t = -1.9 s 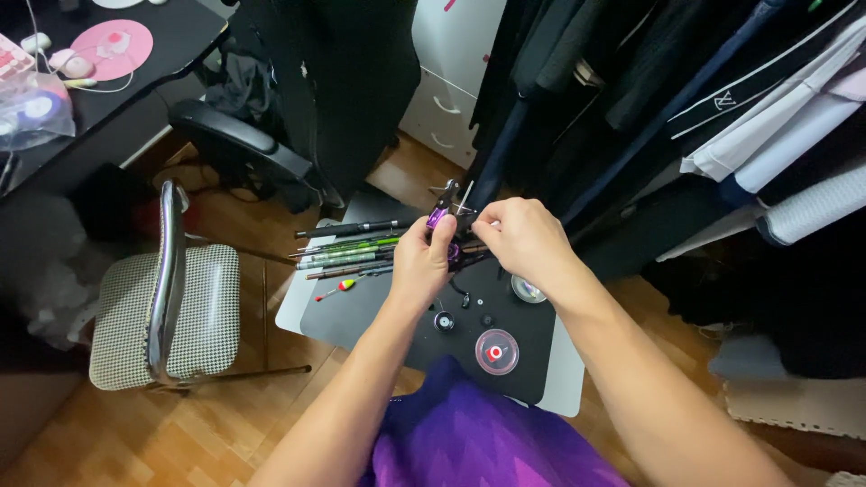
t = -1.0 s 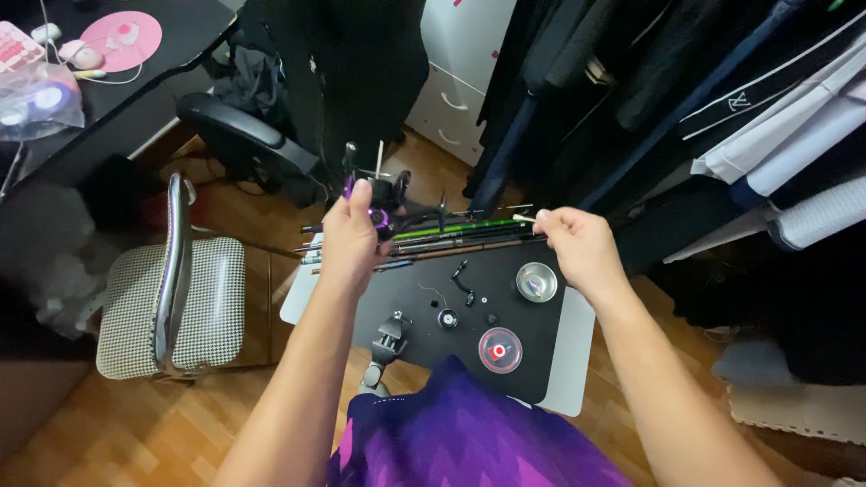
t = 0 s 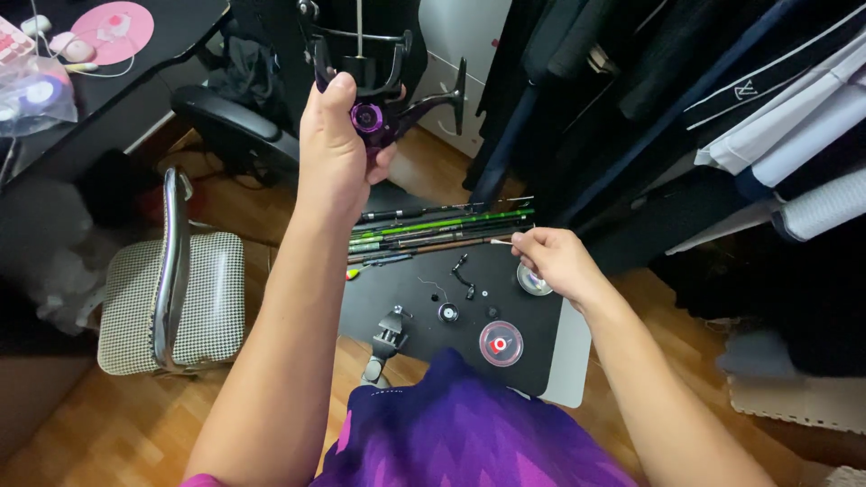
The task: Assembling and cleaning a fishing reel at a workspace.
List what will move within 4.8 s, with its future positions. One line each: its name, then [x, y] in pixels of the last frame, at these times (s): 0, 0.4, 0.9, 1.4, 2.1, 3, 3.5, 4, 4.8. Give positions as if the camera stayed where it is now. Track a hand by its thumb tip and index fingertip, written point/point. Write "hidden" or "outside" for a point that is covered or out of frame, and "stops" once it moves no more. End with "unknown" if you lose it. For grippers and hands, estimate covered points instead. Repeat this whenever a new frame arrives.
black and purple fishing reel: [368, 97] [346, 115] [334, 140] [317, 139] [311, 140] [271, 128] [311, 126] [352, 120] [359, 121]
white cotton swab: [503, 242] [499, 249] [486, 277] [479, 288] [447, 280] stops
left hand: [342, 71]/[367, 77] [320, 92]/[365, 106] [309, 122]/[355, 135] [288, 120]/[335, 129] [284, 120]/[334, 135] [240, 109]/[309, 126] [277, 100]/[340, 122] [325, 93]/[374, 114] [334, 95]/[385, 121]
right hand: [516, 238]/[515, 257] [510, 251]/[509, 261] [489, 287]/[491, 291] [481, 305]/[485, 304] [470, 297]/[473, 290] [484, 318]/[486, 320] [478, 331]/[478, 333] [469, 334]/[466, 317] [470, 330]/[471, 335]

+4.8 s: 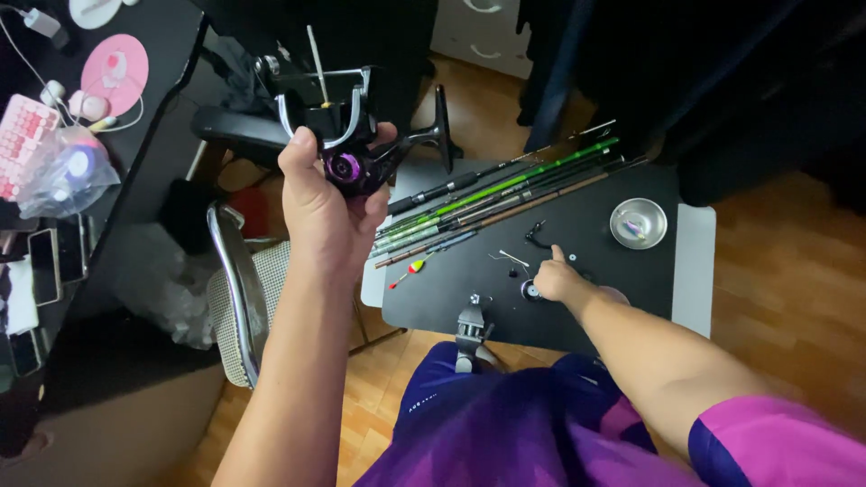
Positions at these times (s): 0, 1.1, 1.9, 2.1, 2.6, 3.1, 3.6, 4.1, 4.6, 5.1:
black and purple fishing reel: [340, 145] [364, 155] [441, 141] [448, 138] [501, 67] [509, 50] [487, 61] [467, 88] [455, 128] [457, 111]
black reel crank handle: [534, 238] [549, 231] [594, 215] [597, 204] [634, 60] [596, 69] [589, 95] [557, 134] [517, 164] [514, 140]
left hand: [296, 128]/[373, 129] [320, 137]/[399, 136] [409, 131]/[454, 140] [414, 128]/[456, 133] [472, 51]/[492, 60] [481, 49]/[499, 48] [469, 63]/[472, 61] [474, 99]/[452, 84] [476, 147]/[446, 132] [483, 156]/[443, 108]
right hand: [547, 285]/[549, 290] [538, 248]/[551, 252] [591, 205]/[586, 187] [606, 175]/[589, 172] [688, 26]/[631, 5] [586, 81]/[594, 46] [568, 108]/[575, 77] [537, 137]/[539, 116] [515, 172]/[493, 145] [522, 139]/[516, 125]

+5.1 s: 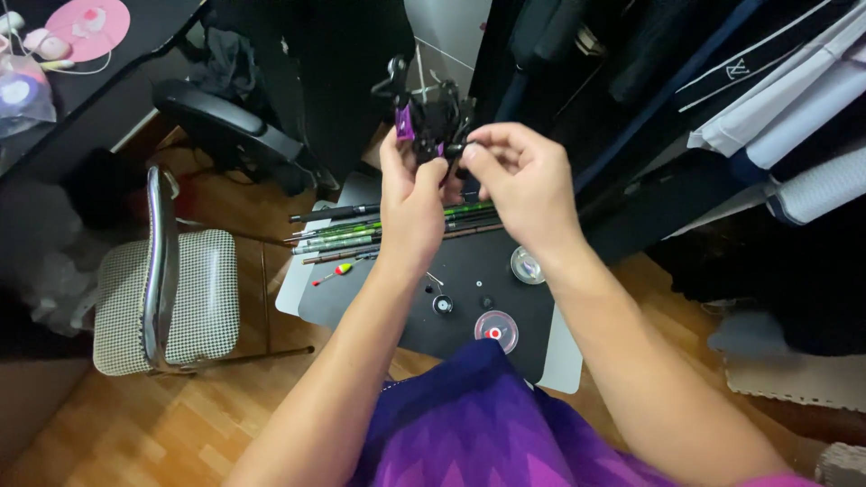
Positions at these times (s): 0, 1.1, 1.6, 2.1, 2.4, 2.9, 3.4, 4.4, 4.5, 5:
black and purple fishing reel: [428, 124] [450, 61] [445, 67] [460, 77] [444, 76] [440, 117] [445, 159] [472, 114] [474, 117] [508, 129]
black reel crank handle: [464, 153] [509, 100] [506, 102] [508, 113] [505, 112] [505, 145] [569, 71] [628, 74] [608, 65] [598, 88]
left hand: [440, 161]/[417, 122] [481, 123]/[428, 52] [472, 124]/[421, 51] [487, 142]/[434, 66] [459, 130]/[425, 73] [461, 134]/[424, 110] [421, 149]/[439, 142] [494, 137]/[446, 90] [501, 143]/[450, 81] [525, 166]/[490, 101]
right hand: [470, 151]/[468, 143] [515, 102]/[504, 65] [511, 111]/[485, 114] [513, 126]/[488, 132] [517, 118]/[508, 147] [493, 152]/[502, 187] [581, 49]/[533, 75] [627, 67]/[591, 47] [609, 59]/[572, 40] [566, 21]/[530, 46]

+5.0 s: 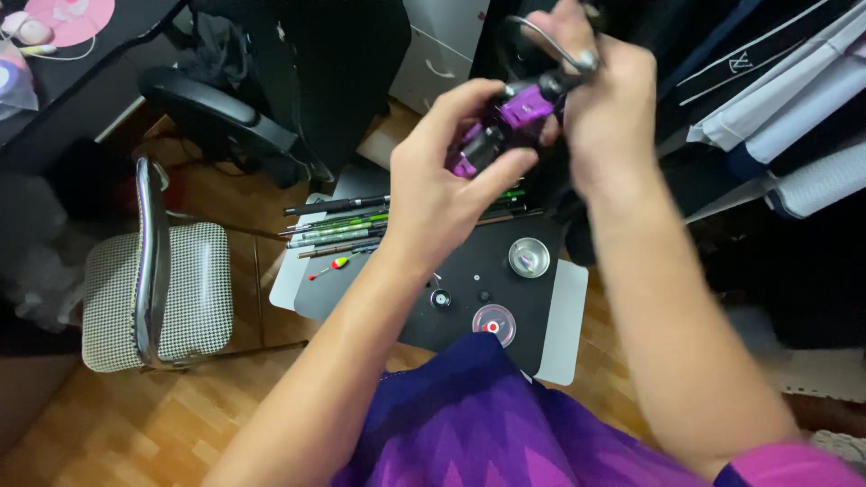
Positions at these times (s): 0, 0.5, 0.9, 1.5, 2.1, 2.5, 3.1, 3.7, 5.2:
black and purple fishing reel: [511, 119] [464, 73] [532, 73] [457, 98] [472, 122] [472, 147] [454, 151] [441, 155] [445, 183]
black reel crank handle: [605, 79] [595, 100] [610, 85] [594, 129] [561, 111] [552, 129] [526, 152] [522, 158] [511, 193]
left hand: [529, 157]/[495, 89] [442, 105]/[429, 68] [546, 148]/[504, 38] [426, 101]/[468, 100] [449, 108]/[497, 125] [463, 133]/[498, 151] [428, 120]/[503, 168] [438, 147]/[492, 172] [436, 162]/[496, 186]
right hand: [574, 9]/[534, 34] [573, 71]/[552, 54] [557, 65]/[534, 39] [621, 77]/[589, 97] [529, 115]/[532, 102] [514, 139]/[514, 127] [503, 161]/[498, 146] [502, 165]/[494, 151] [503, 188]/[495, 198]

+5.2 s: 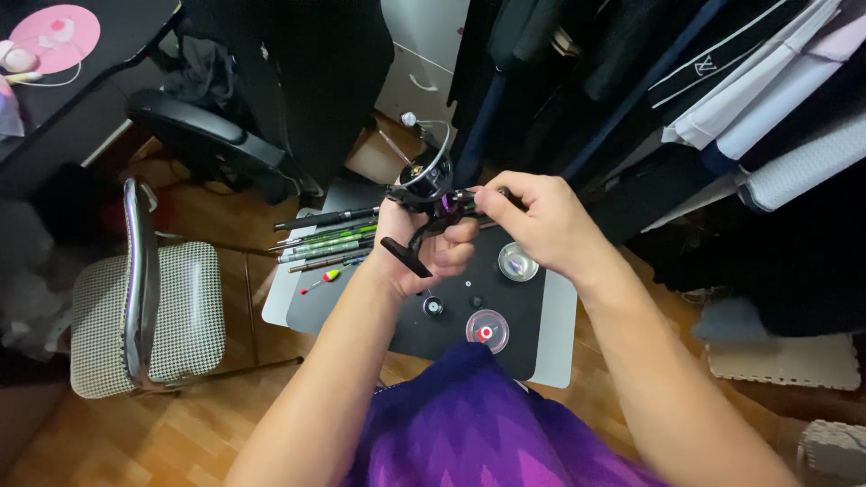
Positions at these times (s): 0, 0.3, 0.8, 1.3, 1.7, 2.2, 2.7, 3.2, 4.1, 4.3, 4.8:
black and purple fishing reel: [426, 192] [432, 183] [437, 186] [442, 195] [464, 213] [476, 214] [421, 188] [426, 190] [426, 167] [427, 164] [428, 152]
black reel crank handle: [490, 199] [474, 201] [479, 204] [506, 212] [512, 216] [520, 204] [470, 218] [483, 192] [481, 191] [478, 189] [479, 176]
left hand: [417, 173]/[476, 193] [416, 156]/[465, 196] [418, 152]/[458, 211] [438, 169]/[475, 195] [448, 177]/[490, 219] [456, 193]/[483, 212] [387, 181]/[435, 204] [386, 184]/[426, 209] [419, 191]/[434, 200] [426, 190]/[437, 196] [443, 204]/[445, 191]
right hand: [482, 194]/[475, 204] [472, 200]/[473, 203] [473, 216]/[472, 185] [499, 221]/[494, 200] [513, 198]/[505, 200] [533, 179]/[525, 181] [478, 240]/[475, 244] [497, 189]/[497, 184] [489, 214]/[487, 214] stops

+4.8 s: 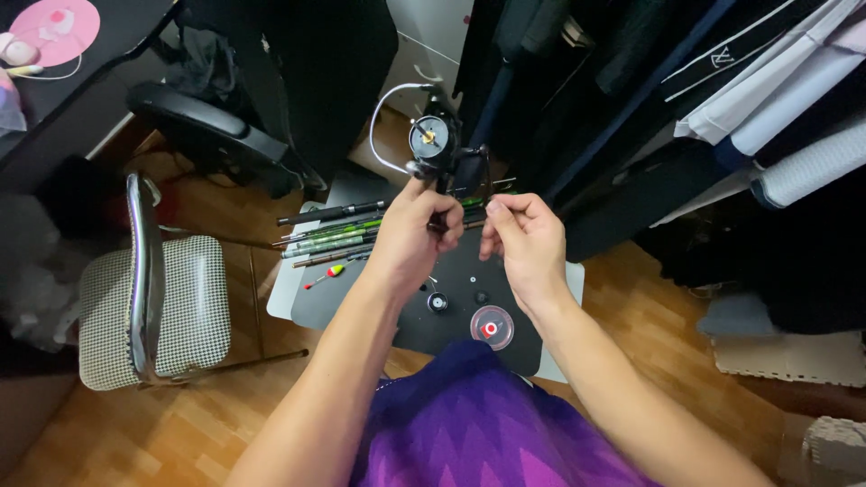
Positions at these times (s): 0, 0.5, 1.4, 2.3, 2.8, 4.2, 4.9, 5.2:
black and purple fishing reel: [432, 145] [455, 158] [426, 156] [398, 175] [390, 164] [335, 128] [327, 117] [325, 117]
black reel crank handle: [483, 169] [510, 155] [470, 183] [446, 201] [442, 195] [383, 148] [376, 144] [374, 140]
left hand: [447, 198]/[448, 184] [450, 215]/[455, 182] [434, 209]/[432, 168] [428, 207]/[430, 198] [429, 220]/[424, 184] [368, 186]/[358, 131] [356, 179]/[356, 131] [355, 176]/[356, 133]
right hand: [495, 205]/[492, 204] [537, 144]/[530, 143] [479, 178]/[477, 176] [450, 212]/[438, 184] [468, 184]/[448, 171] [468, 319]/[480, 293] [450, 312]/[464, 282] [450, 307]/[463, 278]

